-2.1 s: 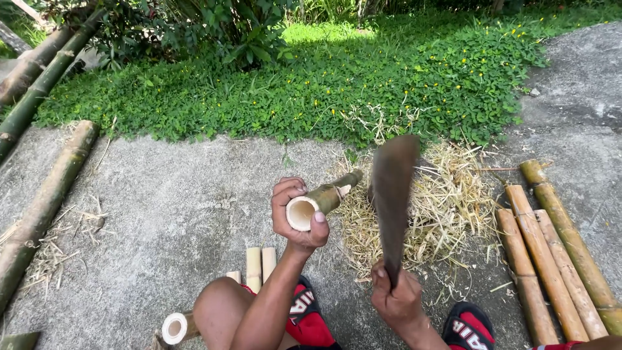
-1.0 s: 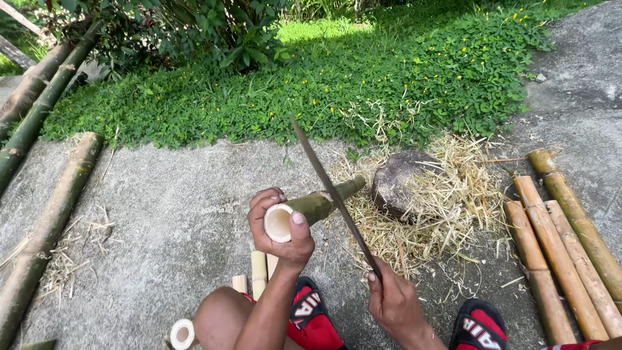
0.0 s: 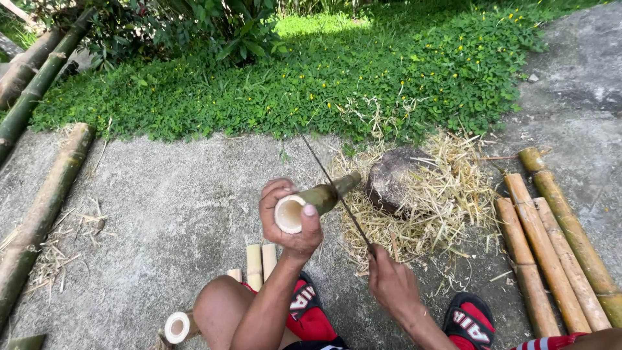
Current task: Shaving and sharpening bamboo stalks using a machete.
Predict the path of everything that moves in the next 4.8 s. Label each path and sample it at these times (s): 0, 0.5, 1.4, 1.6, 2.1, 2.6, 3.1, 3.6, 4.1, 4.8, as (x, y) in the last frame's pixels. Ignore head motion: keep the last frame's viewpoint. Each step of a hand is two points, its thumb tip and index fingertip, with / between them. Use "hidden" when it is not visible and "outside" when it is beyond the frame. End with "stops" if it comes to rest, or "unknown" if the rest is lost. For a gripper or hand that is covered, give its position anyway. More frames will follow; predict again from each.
hollow green-brown bamboo stalk: (323, 197) (323, 203) (319, 196) (324, 202) (325, 202) (320, 198) (322, 194) (323, 199) (340, 201) (343, 205)
machete: (339, 197) (336, 202) (359, 188) (358, 192) (336, 199) (368, 197) (344, 201) (346, 184) (300, 201) (295, 197)
left hand: (308, 206)/(288, 192) (308, 213)/(287, 198) (302, 221)/(286, 201) (307, 221)/(292, 201) (312, 218)/(296, 198) (302, 218)/(284, 197) (297, 206)/(283, 185) (295, 207)/(288, 193) (327, 234)/(300, 214) (330, 233)/(301, 220)
right hand: (378, 266)/(375, 258) (375, 264)/(372, 256) (387, 265)/(381, 258) (378, 267)/(374, 258) (376, 261)/(373, 255) (387, 261)/(381, 256) (375, 267)/(370, 253) (375, 264)/(369, 255) (362, 275)/(362, 256) (363, 272)/(363, 254)

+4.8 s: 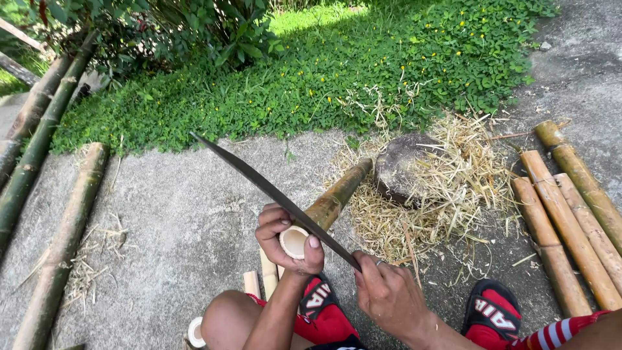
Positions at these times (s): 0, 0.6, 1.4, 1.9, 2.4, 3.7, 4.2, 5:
hollow green-brown bamboo stalk: (327, 207) (322, 202) (319, 205) (315, 202) (316, 198) (328, 203) (326, 202) (324, 197)
machete: (283, 201) (302, 193) (316, 189) (309, 189) (316, 187) (295, 197) (312, 185) (305, 189)
left hand: (315, 237)/(286, 226) (311, 233)/(283, 224) (301, 231)/(276, 222) (294, 220)/(270, 214) (295, 221)/(275, 206) (314, 229)/(292, 220) (312, 228)/(293, 220) (305, 223)/(286, 215)
right hand: (359, 270)/(357, 253) (360, 263)/(359, 251) (363, 248)/(361, 245) (363, 245)/(363, 240) (366, 251)/(364, 246) (360, 258)/(359, 245) (363, 248)/(363, 244) (366, 241)/(364, 236)

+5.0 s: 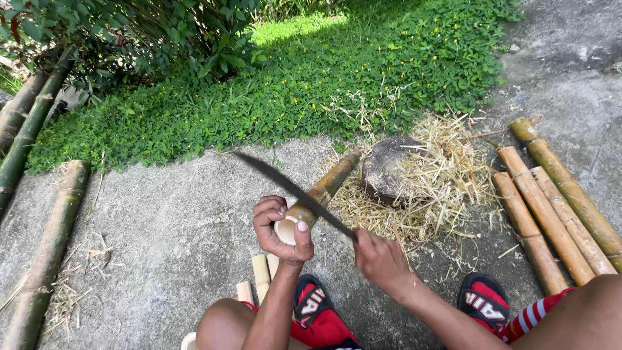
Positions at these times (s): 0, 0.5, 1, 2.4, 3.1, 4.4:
machete: (297, 192) (285, 199) (287, 197) (315, 199) (287, 190) (312, 183)
left hand: (300, 222)/(280, 216) (301, 224)/(280, 220) (300, 223)/(278, 221) (290, 217)/(277, 204) (304, 222)/(288, 217) (291, 220)/(279, 215)
right hand: (359, 241)/(357, 237) (349, 257)/(348, 245) (346, 249)/(346, 241) (354, 248)/(353, 246) (349, 254)/(349, 242) (358, 240)/(353, 237)

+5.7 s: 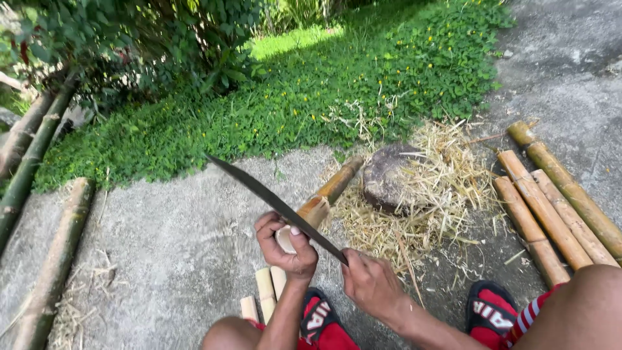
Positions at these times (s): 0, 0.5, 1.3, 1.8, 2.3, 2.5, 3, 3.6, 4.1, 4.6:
machete: (281, 207) (286, 200) (319, 188) (302, 196) (288, 205) (334, 200) (297, 199) (282, 203) (288, 197) (301, 194)
left hand: (293, 228)/(282, 225) (290, 229)/(279, 225) (282, 228)/(271, 224) (295, 230)/(278, 226) (288, 224)/(273, 221) (284, 223)/(270, 220) (293, 228)/(278, 218) (304, 235)/(284, 226) (301, 237)/(284, 228) (296, 232)/(279, 224)
right hand: (346, 262)/(344, 253) (350, 252)/(347, 245) (361, 239)/(359, 242) (349, 249)/(349, 247) (352, 252)/(352, 247) (366, 240)/(364, 244) (351, 260)/(348, 257) (350, 265)/(350, 254) (350, 258)/(350, 252) (358, 247)/(356, 247)

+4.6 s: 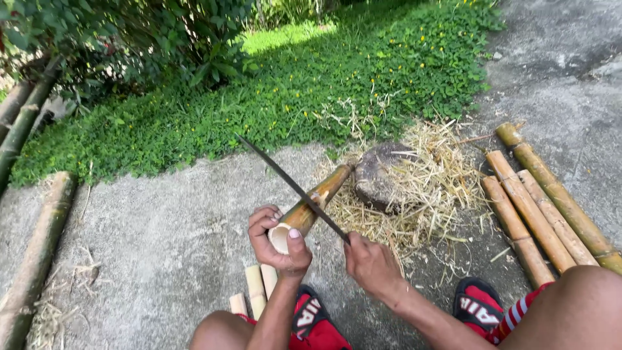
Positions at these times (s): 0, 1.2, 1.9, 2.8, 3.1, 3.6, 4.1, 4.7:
machete: (296, 189) (309, 203) (282, 204) (304, 189) (305, 189) (323, 186) (290, 189) (341, 194)
right hand: (353, 242)/(352, 242) (351, 251)/(350, 255) (344, 256)/(344, 251) (350, 244)/(350, 243) (354, 241)/(353, 243) (360, 240)/(359, 245) (347, 246)/(346, 245) (366, 234)/(365, 238)

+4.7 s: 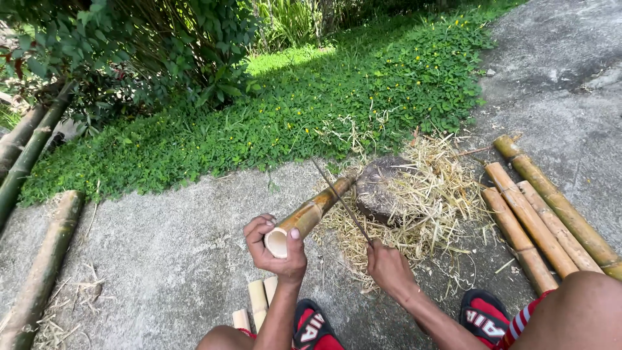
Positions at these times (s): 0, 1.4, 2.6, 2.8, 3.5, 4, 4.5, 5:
hollow green-brown bamboo stalk: (310, 212) (324, 203) (314, 225) (316, 232) (310, 223) (313, 222) (309, 220) (304, 218)
machete: (343, 203) (318, 201) (277, 222) (299, 216) (322, 208) (281, 219) (309, 203) (309, 200)
left hand: (293, 226)/(272, 222) (318, 235)/(290, 232) (306, 256)/(272, 260) (305, 256)/(269, 260) (294, 252)/(264, 256) (301, 256)/(269, 261) (301, 252)/(268, 258) (291, 249)/(271, 249)
right hand: (368, 242)/(368, 247) (358, 253)/(356, 249) (347, 273)/(344, 258) (349, 264)/(347, 255) (361, 255)/(354, 246) (345, 269)/(341, 254) (347, 261)/(344, 249) (356, 261)/(350, 253)

